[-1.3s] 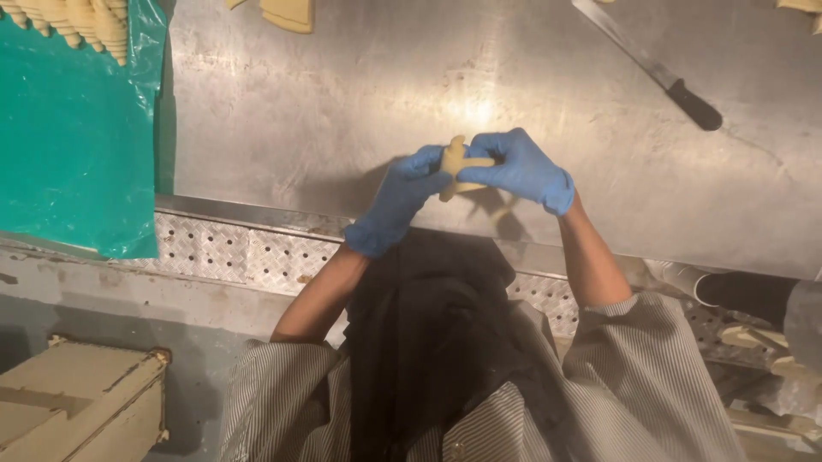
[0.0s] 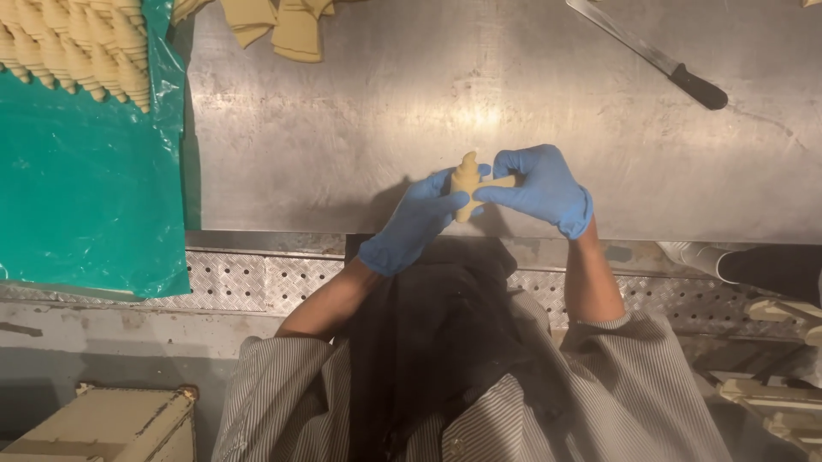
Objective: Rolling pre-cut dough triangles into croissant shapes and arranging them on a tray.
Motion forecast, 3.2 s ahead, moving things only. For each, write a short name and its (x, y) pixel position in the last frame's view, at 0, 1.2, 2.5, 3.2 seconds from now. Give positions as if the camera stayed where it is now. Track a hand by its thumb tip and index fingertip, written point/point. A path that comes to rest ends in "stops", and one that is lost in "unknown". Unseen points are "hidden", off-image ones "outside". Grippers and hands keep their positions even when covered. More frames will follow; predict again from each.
rolled croissant dough: (466, 186) (464, 185) (465, 179) (411, 177)
left hand: (465, 198)/(474, 174) (462, 196)/(475, 176) (462, 193)/(477, 166) (400, 182)/(417, 169)
right hand: (478, 195)/(502, 188) (481, 186)/(497, 184) (479, 180)/(492, 182) (426, 161)/(428, 151)

